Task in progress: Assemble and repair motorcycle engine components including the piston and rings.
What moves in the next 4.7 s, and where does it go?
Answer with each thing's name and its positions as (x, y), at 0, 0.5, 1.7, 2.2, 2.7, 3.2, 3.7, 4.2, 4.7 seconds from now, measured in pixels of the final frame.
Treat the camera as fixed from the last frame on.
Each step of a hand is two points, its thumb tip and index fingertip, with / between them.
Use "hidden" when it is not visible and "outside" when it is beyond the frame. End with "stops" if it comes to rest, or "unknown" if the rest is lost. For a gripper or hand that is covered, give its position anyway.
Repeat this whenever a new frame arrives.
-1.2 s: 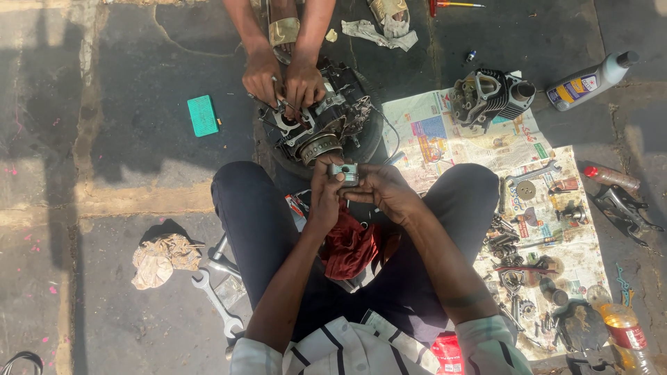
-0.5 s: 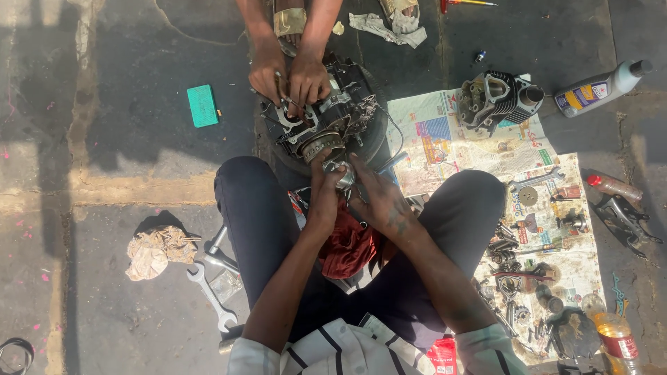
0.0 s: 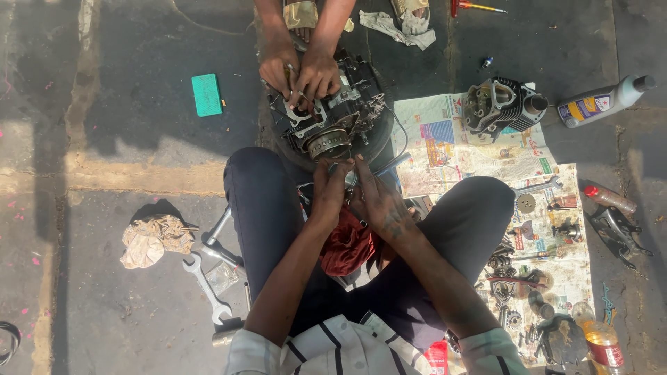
silver metal piston with rings: (347, 177) (350, 183) (347, 186) (353, 186) (351, 191) (346, 192) (350, 193) (355, 195) (355, 197)
left hand: (347, 160)/(344, 161) (348, 166)/(347, 169) (352, 169)/(351, 170) (352, 169)/(353, 169) (347, 172)/(358, 175) (343, 178)/(352, 174) (339, 169)/(356, 173) (328, 162)/(360, 180) (326, 162)/(362, 184)
right hand: (358, 190)/(362, 153) (360, 187)/(366, 152) (357, 193)/(363, 154) (358, 193)/(366, 154) (353, 209)/(365, 163) (348, 216)/(352, 172) (349, 216)/(350, 172) (350, 218)/(350, 175) (350, 220)/(351, 177)

